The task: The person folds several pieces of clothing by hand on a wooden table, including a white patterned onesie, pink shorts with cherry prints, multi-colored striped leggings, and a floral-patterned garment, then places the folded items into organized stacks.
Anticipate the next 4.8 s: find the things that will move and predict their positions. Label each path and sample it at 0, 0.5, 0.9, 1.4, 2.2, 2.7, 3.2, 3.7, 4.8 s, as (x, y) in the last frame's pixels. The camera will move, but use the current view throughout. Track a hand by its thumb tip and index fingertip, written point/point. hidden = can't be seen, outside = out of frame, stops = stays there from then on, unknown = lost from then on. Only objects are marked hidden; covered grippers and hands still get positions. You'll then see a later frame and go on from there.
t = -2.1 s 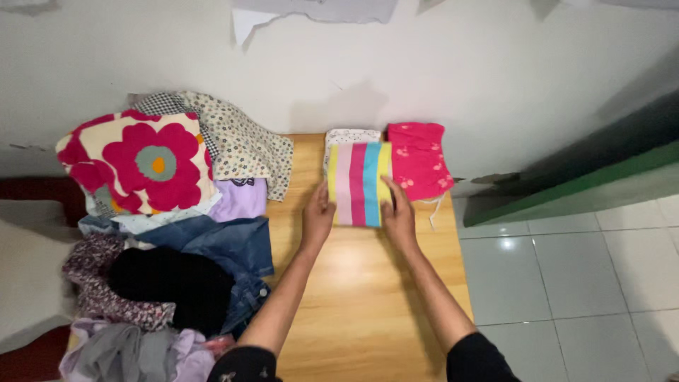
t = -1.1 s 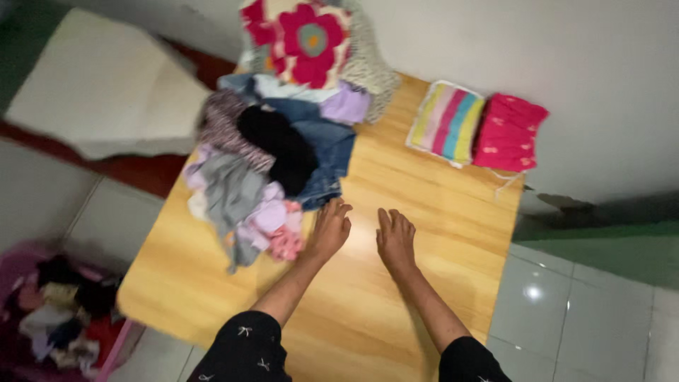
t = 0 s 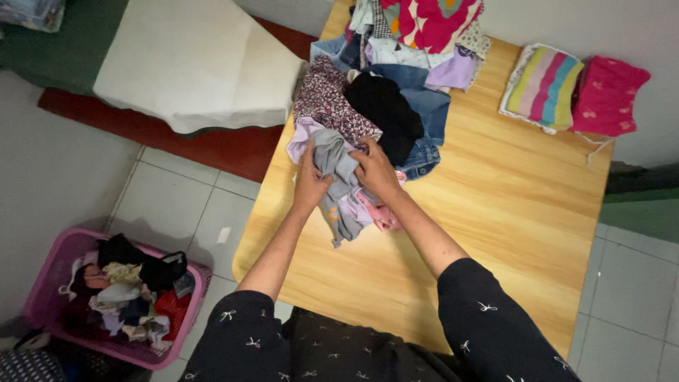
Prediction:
black leggings: (386, 112) (386, 112) (386, 112) (386, 112) (384, 98) (449, 164) (476, 287) (511, 248) (435, 246)
gray garment: (337, 172) (330, 192) (325, 195) (322, 187) (287, 225) stops
lilac garment: (352, 202) (338, 154) (335, 149) (335, 143) (330, 167) (312, 199) stops
left hand: (332, 177)/(312, 140) (313, 201)/(315, 186) (298, 203)/(298, 191) (296, 176)/(295, 162) (345, 178)/(342, 159) (424, 194)/(426, 152) (481, 246)/(467, 226) (455, 204)/(462, 196) (386, 236)/(369, 220)
right hand: (357, 167)/(349, 152) (375, 193)/(375, 164) (375, 151)/(371, 145) (369, 142)/(364, 132) (393, 138)/(399, 129) (483, 147)/(479, 147) (506, 253)/(505, 217) (563, 249)/(567, 243) (495, 258)/(499, 261)

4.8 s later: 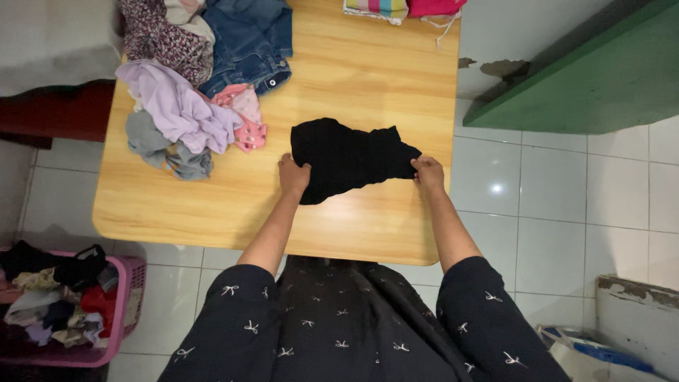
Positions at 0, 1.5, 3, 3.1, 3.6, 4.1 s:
black leggings: (350, 157) (333, 145) (363, 157) (354, 135) (341, 161) (337, 170)
left hand: (307, 164)/(287, 153) (284, 165)/(285, 157) (317, 115)/(318, 120) (316, 85)/(316, 93) (295, 177)/(288, 183) (305, 180)/(301, 154)
right hand: (411, 160)/(415, 162) (428, 175)/(431, 183) (456, 144)/(450, 145) (458, 129)/(454, 131) (413, 193)/(423, 201) (381, 152)/(380, 140)

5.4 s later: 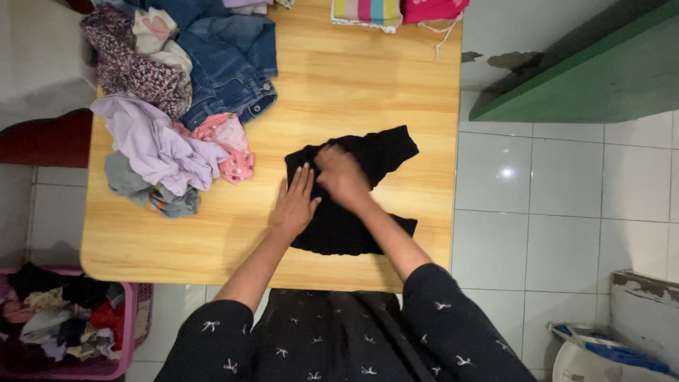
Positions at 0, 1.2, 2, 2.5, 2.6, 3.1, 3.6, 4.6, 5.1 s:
black leggings: (342, 196) (351, 195) (355, 190) (353, 209) (354, 199) (353, 186) (354, 188) (346, 186) (345, 195)
left hand: (318, 198)/(308, 169) (311, 249)/(313, 208) (312, 218)/(317, 213) (298, 164)/(297, 155) (299, 157)/(298, 156) (321, 199)/(320, 172) (321, 202)/(318, 174) (304, 224)/(310, 212) (284, 232)/(286, 211)
right hand: (322, 176)/(321, 158) (414, 253)/(407, 225) (409, 193)/(410, 172) (429, 215)/(427, 202) (433, 193)/(434, 197) (436, 172)/(442, 165) (386, 183)/(394, 159) (377, 240)/(380, 223) (404, 245)/(409, 223)

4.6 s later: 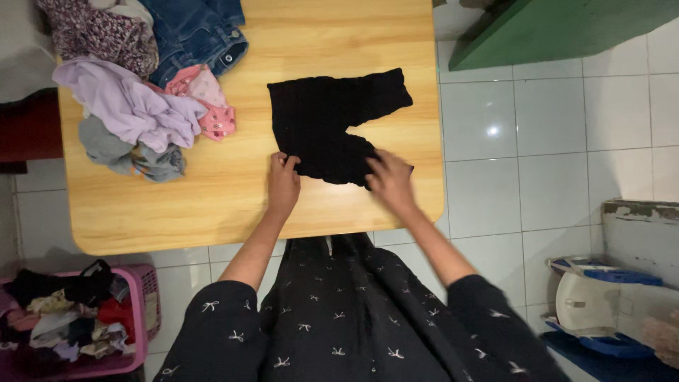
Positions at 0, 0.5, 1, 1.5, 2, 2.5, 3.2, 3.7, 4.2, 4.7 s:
black leggings: (331, 127) (331, 138) (335, 143) (337, 137) (335, 128) (328, 141) (329, 144) (337, 160) stops
left hand: (294, 174)/(298, 160) (275, 186)/(273, 163) (293, 153)/(287, 151) (305, 148)/(303, 153) (290, 157)/(289, 160) (296, 178)/(285, 176) (295, 147)/(296, 145) (293, 194)/(294, 176) (292, 181)/(294, 176) (313, 155)/(303, 129)
right hand: (368, 177)/(370, 160) (396, 181)/(399, 157) (410, 181)/(418, 188) (407, 165)/(406, 167) (426, 153)/(423, 146) (415, 163)/(420, 149) (380, 86)/(386, 88) (416, 164)/(416, 161) (417, 145)/(420, 129) (359, 167)/(366, 145)

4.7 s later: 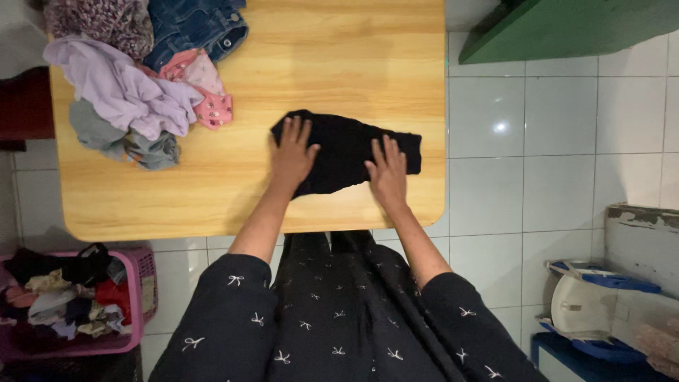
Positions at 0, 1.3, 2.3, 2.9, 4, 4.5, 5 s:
black leggings: (344, 152) (368, 144) (381, 151) (402, 52) outside outside outside
left hand: (320, 148)/(310, 120) (393, 178)/(385, 131) (366, 157)/(349, 144) (384, 59)/(373, 52) outside (317, 46)/(316, 28) (238, 42)/(232, 21)
right hand: (367, 162)/(375, 139) (408, 146)/(395, 148) (396, 161)/(407, 158) (408, 80)/(414, 54) outside (365, 31)/outside (283, 29)/(268, 3)

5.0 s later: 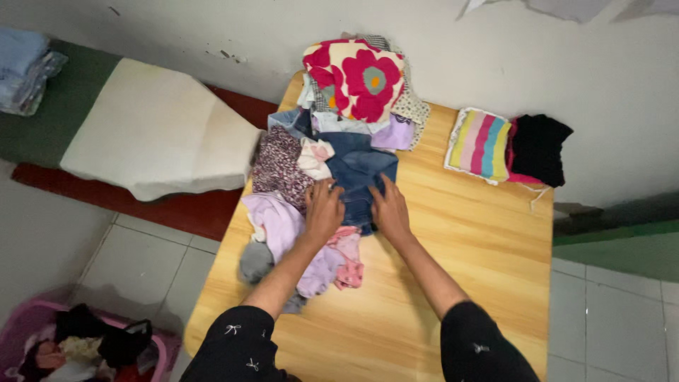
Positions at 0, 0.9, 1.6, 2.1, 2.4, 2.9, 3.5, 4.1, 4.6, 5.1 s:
pink large-flower shorts: (356, 79) (358, 70) (351, 184) (415, 248) (410, 299) (408, 291) (427, 273) (393, 276) (409, 287) (443, 264)
black-and-white checkered garment: (366, 42) (336, 97) (355, 184) (324, 202) stops
left hand: (339, 203)/(342, 189) (316, 167)/(313, 157) (323, 195)/(313, 176) (400, 244)/(403, 213) (416, 257)/(416, 247) (386, 252)/(386, 238) (375, 244)/(367, 244) (376, 314)/(369, 305) (373, 298)/(374, 296) (403, 231)/(408, 228)
right hand: (375, 203)/(371, 185) (367, 116)/(366, 99) (369, 211)/(365, 201) (435, 215)/(428, 206) (433, 269)/(438, 241) (448, 268)/(446, 250) (417, 298)/(419, 277) (440, 311)/(445, 317) (467, 314)/(465, 307) (510, 257)/(504, 249)

